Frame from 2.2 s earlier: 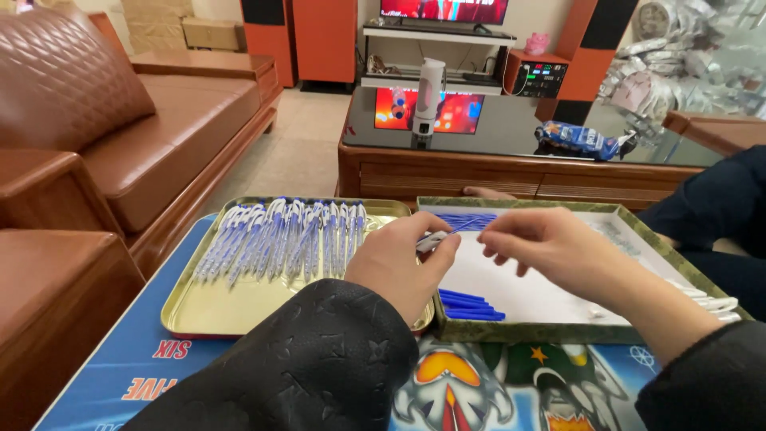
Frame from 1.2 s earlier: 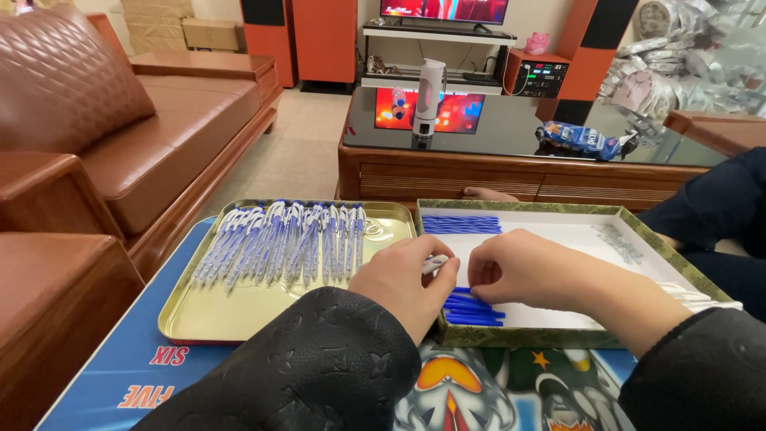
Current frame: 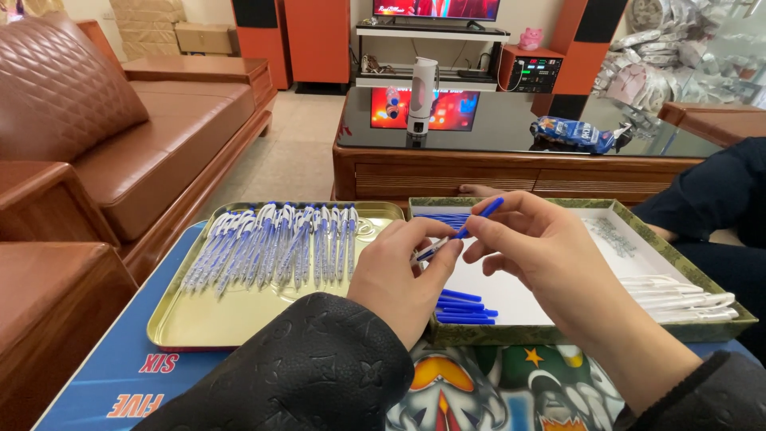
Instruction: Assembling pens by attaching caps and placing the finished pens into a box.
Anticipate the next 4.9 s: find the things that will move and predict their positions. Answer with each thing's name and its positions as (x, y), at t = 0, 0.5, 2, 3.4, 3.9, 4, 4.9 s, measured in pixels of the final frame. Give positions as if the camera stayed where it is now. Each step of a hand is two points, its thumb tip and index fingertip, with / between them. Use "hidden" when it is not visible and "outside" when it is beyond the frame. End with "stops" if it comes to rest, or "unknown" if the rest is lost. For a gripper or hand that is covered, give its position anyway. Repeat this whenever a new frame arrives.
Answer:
clear pen with white clip: (429, 251) (426, 252) (429, 238) (425, 231) (311, 155) (250, 179) hidden
blue pen cap piece: (479, 218) (473, 224) (462, 229) hidden hidden hidden hidden
left hand: (454, 244)/(457, 240) (450, 242)/(455, 241) (433, 244)/(420, 233) (439, 235)/(412, 232) (297, 175)/(298, 172) (251, 193)/(249, 207) (287, 204)/(286, 196)
right hand: (470, 221)/(469, 219) (461, 227)/(464, 240) (473, 226)/(463, 232) (490, 212)/(454, 233) (488, 228)/(458, 240) (481, 231)/(456, 245) (473, 237)/(451, 253)

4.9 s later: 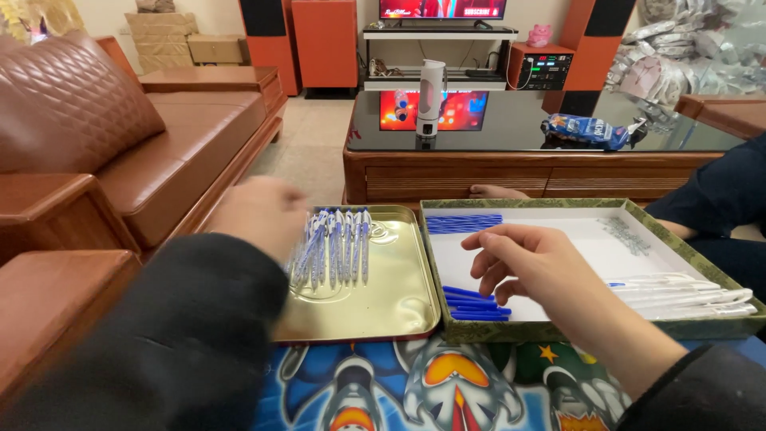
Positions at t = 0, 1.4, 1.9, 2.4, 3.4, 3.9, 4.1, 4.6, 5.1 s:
clear pen barrel with white clip: hidden (610, 211) (459, 213) (420, 237) (438, 235) (462, 252) (472, 267) (464, 266) (459, 267)
left hand: (303, 209)/(301, 201) (488, 275)/(484, 255) (449, 215)/(450, 216) (416, 194)/(438, 198) (452, 235)/(457, 253) (470, 259)/(476, 236) (471, 276)/(486, 265) (463, 276)/(476, 263) (460, 277)/(471, 261)
right hand: (484, 237)/(463, 253) (589, 189)/(583, 195) (580, 205)/(567, 207) (618, 239)/(626, 245) (631, 237)/(629, 226) (551, 210)/(547, 210) (505, 243)/(498, 238) (499, 237)/(476, 237) (491, 250)/(494, 249)

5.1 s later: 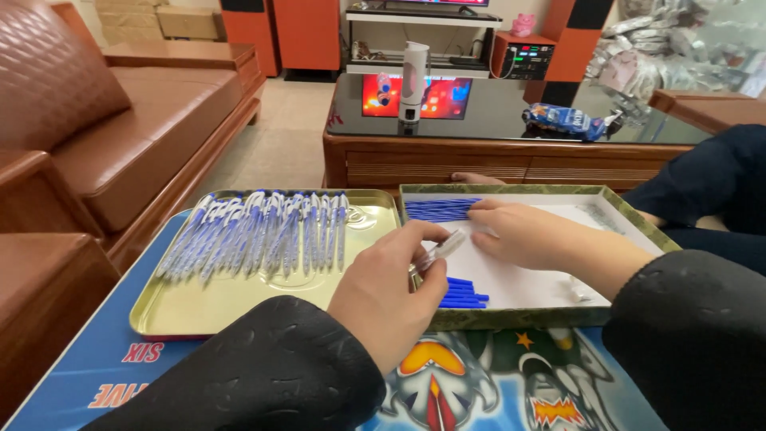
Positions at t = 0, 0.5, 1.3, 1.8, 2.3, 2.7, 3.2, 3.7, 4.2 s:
clear pen barrel with white clip: (438, 251) (437, 253) (431, 254) (426, 244) (411, 248) (411, 246) (401, 240) (402, 244) (400, 230)
thin blue ink refill: hidden hidden (464, 239) (520, 183) (498, 175) (484, 185) hidden hidden hidden
blue pen cap piece: hidden hidden hidden hidden hidden hidden (444, 278) (440, 273) (462, 201)
left hand: (439, 261)/(451, 245) (437, 265)/(450, 243) (429, 267)/(436, 252) (438, 247)/(447, 220) (434, 242)/(437, 242) (432, 241)/(432, 242) (424, 237)/(424, 229) (426, 240)/(425, 233) (428, 219)/(433, 215)
right hand: (471, 235)/(474, 234) (460, 231)/(452, 231) (484, 246)/(485, 248) (526, 203)/(492, 203) (491, 174)/(469, 181) (477, 189)/(463, 189) (437, 255)/(434, 265) (445, 273)/(441, 280) (461, 189)/(449, 176)

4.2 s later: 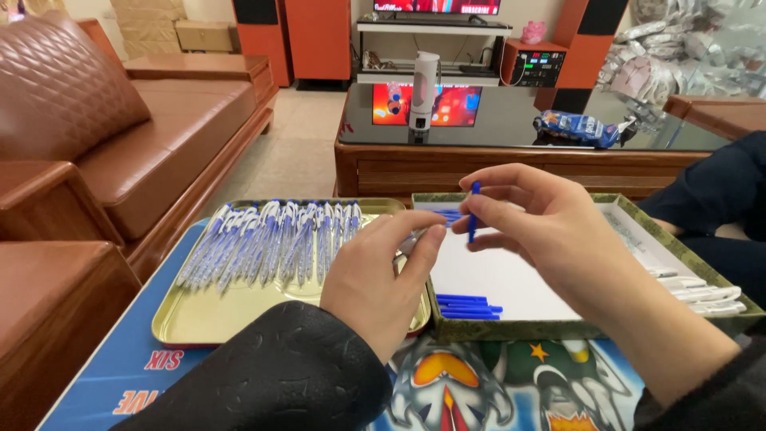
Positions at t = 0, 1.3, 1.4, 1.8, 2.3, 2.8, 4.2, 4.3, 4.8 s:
clear pen barrel with white clip: (412, 241) (416, 248) (418, 249) (414, 245) (407, 245) (421, 244) (404, 225) stops
blue pen cap piece: (473, 212) (466, 212) (466, 215) (463, 218) (447, 214) (440, 231) hidden hidden hidden
left hand: (439, 230)/(444, 225) (442, 241)/(443, 237) (443, 243)/(441, 239) (438, 239)/(441, 231) (434, 234)/(434, 226) (446, 247)/(446, 224) (408, 228)/(391, 240) (407, 227)/(390, 238) (414, 231)/(394, 221)
right hand: (472, 200)/(460, 187) (469, 194)/(476, 204) (467, 196)/(479, 207) (463, 205)/(465, 222) (468, 204)/(464, 207) (448, 225)/(443, 236) (474, 210)/(450, 224) (473, 210)/(444, 222) (465, 219)/(449, 248)

